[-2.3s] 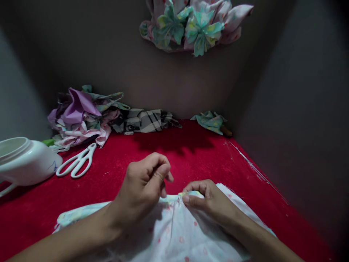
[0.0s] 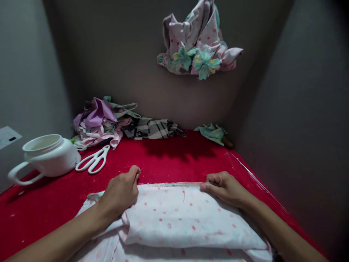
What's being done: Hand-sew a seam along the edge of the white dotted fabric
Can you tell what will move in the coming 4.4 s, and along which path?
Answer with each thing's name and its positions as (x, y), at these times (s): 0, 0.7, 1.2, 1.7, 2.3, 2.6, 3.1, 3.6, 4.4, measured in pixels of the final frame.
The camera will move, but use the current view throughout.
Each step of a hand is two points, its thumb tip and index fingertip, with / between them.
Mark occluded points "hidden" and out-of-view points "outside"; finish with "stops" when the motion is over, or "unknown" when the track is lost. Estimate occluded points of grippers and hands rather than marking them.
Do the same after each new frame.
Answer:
white dotted fabric: (174, 226) (167, 218) (167, 218) (167, 218) (187, 226) (178, 218) (183, 219) (176, 219) (174, 221)
left hand: (137, 176)/(138, 177) (135, 172)/(140, 173) (146, 168)/(150, 170) (116, 167)/(119, 171) (183, 194)/(179, 199) (175, 185)/(174, 195) (174, 192)/(177, 198) (175, 182)/(178, 186) (176, 187)/(185, 190)
right hand: (201, 186)/(215, 193) (207, 167)/(213, 173) (195, 213)/(195, 219) (216, 173)/(217, 175) (189, 164)/(187, 172) (183, 177)/(187, 193) (187, 187)/(184, 191) (185, 183)/(183, 187) (185, 185)/(185, 189)

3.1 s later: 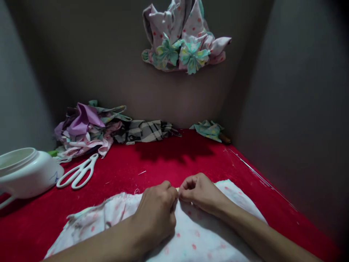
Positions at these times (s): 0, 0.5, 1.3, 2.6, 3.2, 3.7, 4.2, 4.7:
white dotted fabric: (183, 233) (175, 234) (173, 238) (174, 241) (174, 238) stops
left hand: (171, 201)/(174, 209) (172, 189)/(176, 194) (173, 196)/(183, 197) (171, 196)/(176, 200) (165, 189)/(170, 192) (175, 194)/(175, 200) (173, 194)/(176, 200) (171, 194)/(173, 197)

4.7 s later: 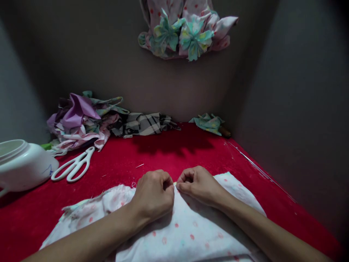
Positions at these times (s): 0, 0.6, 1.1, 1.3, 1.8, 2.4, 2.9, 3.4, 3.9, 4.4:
white dotted fabric: (173, 228) (173, 229) (174, 229) (174, 230) (173, 227) (172, 223) (173, 226) (174, 221) (174, 221) (175, 217)
left hand: (169, 186)/(171, 189) (168, 184)/(169, 189) (169, 186)/(168, 190) (167, 186)/(168, 190) (165, 180)/(167, 185) (151, 186)/(150, 190) (150, 186)/(149, 192) (179, 171)/(183, 176) (177, 174)/(177, 180) (175, 181)/(182, 180)
right hand: (181, 186)/(179, 188) (182, 186)/(181, 190) (178, 183)/(182, 188) (177, 183)/(182, 188) (179, 185)/(182, 189) (198, 179)/(200, 181) (198, 180)/(202, 184) (188, 163)/(194, 162) (188, 167)/(188, 166) (188, 164)/(187, 167)

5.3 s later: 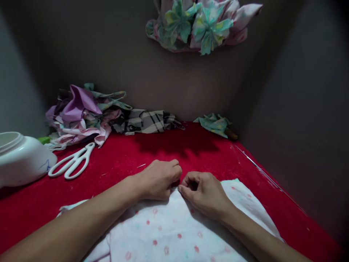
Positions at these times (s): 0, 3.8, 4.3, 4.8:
white dotted fabric: (174, 233) (154, 243) (156, 243) (173, 233)
white-handled scissors: (77, 158) (50, 179) (68, 154) (68, 154)
left hand: (173, 187)/(175, 182) (33, 197)/(52, 171) (44, 213)/(28, 231) (81, 195)/(79, 205)

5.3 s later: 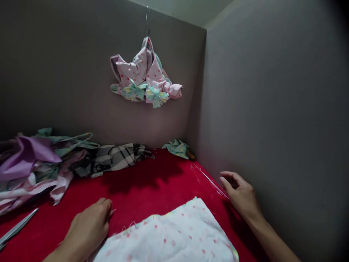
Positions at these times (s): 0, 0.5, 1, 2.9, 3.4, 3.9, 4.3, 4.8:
spool of golden thread: (191, 155) (188, 155) (186, 154) hidden (172, 219) (179, 217) (185, 215) (189, 219)
left hand: (109, 210)/(108, 218) (100, 221)/(112, 210) (104, 211)/(110, 213) (100, 222)/(97, 231) (102, 218)/(104, 214) (161, 212)/(169, 204) (145, 212)/(146, 226) (139, 208)/(138, 218)
right hand: (222, 179)/(220, 176) (184, 153)/(185, 150) (184, 155)/(182, 149) unknown

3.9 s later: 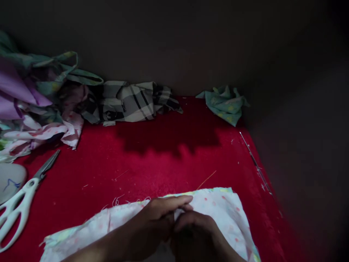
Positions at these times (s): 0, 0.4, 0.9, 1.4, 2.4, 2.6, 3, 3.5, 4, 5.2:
spool of golden thread: (202, 211) (214, 222) (219, 227) (218, 220) (212, 196) (212, 193) stops
sewing needle: (123, 173) (123, 173) hidden hidden hidden hidden hidden (121, 177) hidden outside
left hand: (182, 218)/(194, 199) (160, 206)/(160, 215) (153, 198)/(152, 203) (157, 210)/(152, 211) (128, 237)/(130, 235) (133, 249)/(138, 240) (129, 223)/(135, 219) (110, 188)/(117, 183) (118, 208)/(124, 207) unknown
right hand: (197, 250)/(179, 227) (223, 222)/(213, 210) (219, 200)/(221, 217) (220, 216)/(211, 216) (185, 233)/(179, 215) (145, 253)/(140, 229) (142, 244)/(147, 241) (151, 226)/(151, 215) outside/(151, 240) unknown

